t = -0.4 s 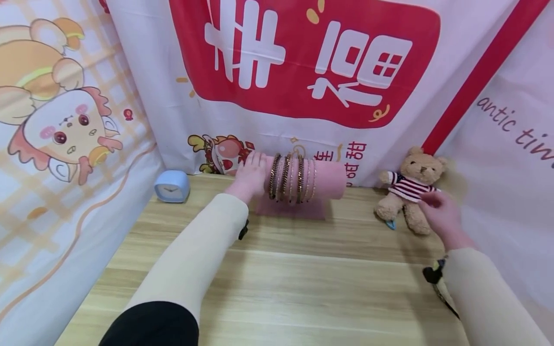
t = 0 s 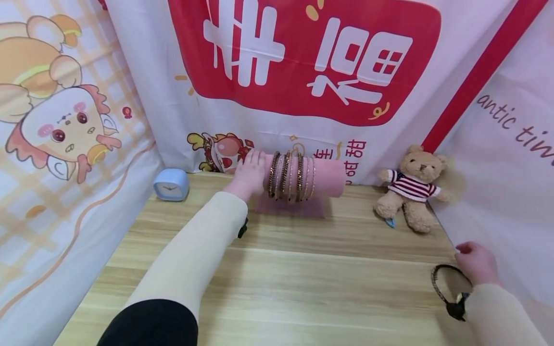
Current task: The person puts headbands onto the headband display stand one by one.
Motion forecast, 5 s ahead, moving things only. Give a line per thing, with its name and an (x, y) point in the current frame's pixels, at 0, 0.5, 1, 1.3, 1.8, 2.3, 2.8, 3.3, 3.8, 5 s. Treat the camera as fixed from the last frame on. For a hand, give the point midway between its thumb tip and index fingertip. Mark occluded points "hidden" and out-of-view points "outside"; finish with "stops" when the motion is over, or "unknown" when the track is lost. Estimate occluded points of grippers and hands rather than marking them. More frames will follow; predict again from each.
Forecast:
black rhinestone headband: (448, 283) (440, 281) (429, 269) (428, 257) (413, 221) (375, 192) (348, 179) (341, 178) (336, 174) (332, 173)
right hand: (451, 249) (446, 264) (444, 263) (442, 243) (414, 208) (391, 184) (368, 174) (351, 167) (342, 161) (332, 163)

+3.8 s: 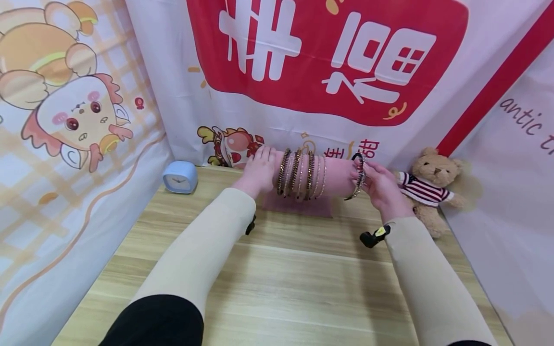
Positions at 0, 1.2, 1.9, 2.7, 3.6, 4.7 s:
black rhinestone headband: (357, 177) (352, 176) (345, 178) (344, 178) (349, 178) (332, 175)
right hand: (355, 162) (345, 163) (339, 164) (343, 170) (340, 172) (324, 173)

